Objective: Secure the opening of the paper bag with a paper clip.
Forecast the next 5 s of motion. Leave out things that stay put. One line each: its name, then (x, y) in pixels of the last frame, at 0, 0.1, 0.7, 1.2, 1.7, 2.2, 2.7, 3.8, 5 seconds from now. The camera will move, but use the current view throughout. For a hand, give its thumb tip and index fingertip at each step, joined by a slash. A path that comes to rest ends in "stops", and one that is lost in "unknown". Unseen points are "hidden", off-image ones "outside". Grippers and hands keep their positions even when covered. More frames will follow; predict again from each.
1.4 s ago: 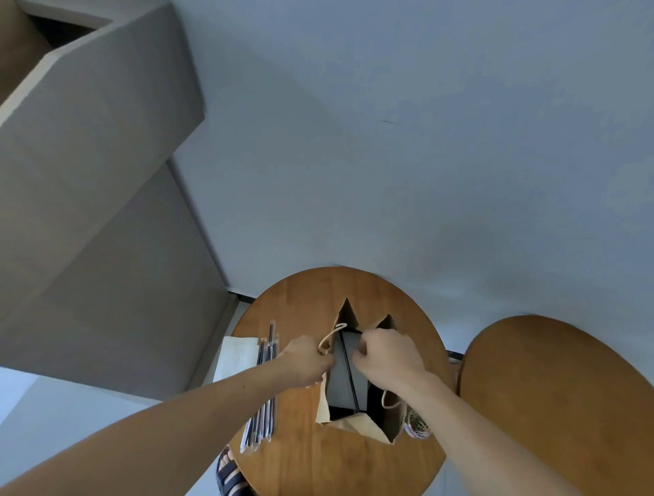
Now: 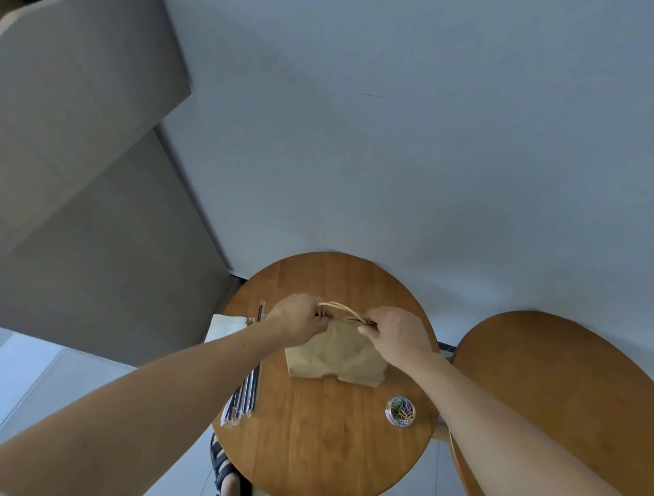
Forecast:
brown paper bag with handles: (336, 351) (336, 353) (350, 347) (353, 347) (351, 350) (338, 352) (338, 348) (342, 348) (334, 320)
yellow paper clip: hidden hidden hidden hidden hidden (351, 331) (348, 307) (346, 315) (328, 282)
left hand: (325, 316)/(325, 325) (327, 318)/(330, 322) (333, 309)/(333, 313) (334, 310)/(334, 313) (333, 313)/(334, 316) (340, 309)/(332, 321) (339, 306)/(339, 311) (340, 308)/(339, 316) (278, 303)/(286, 302)
right hand: (358, 322)/(363, 323) (357, 326)/(361, 327) (414, 407)/(411, 418) (407, 406)/(407, 412) (406, 407)/(405, 405) (351, 335)/(343, 323) (350, 305)/(345, 302) (345, 317)/(348, 312) (378, 291)/(378, 299)

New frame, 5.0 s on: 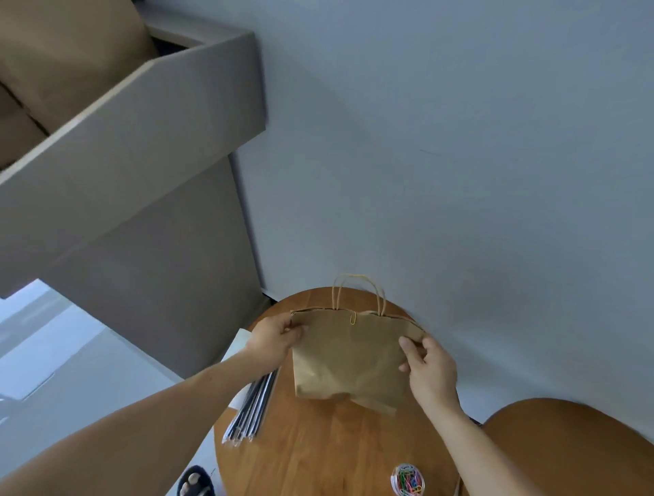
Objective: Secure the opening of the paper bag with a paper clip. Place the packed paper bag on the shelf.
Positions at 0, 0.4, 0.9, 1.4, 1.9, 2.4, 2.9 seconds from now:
brown paper bag with handles: (353, 358) (305, 294) outside outside outside outside outside
yellow paper clip: (354, 318) (305, 230) outside hidden outside outside outside
left hand: (301, 329)/(309, 329) (237, 257)/(241, 264) outside unknown
right hand: (403, 339)/(401, 347) (376, 250)/(377, 254) outside outside outside outside outside

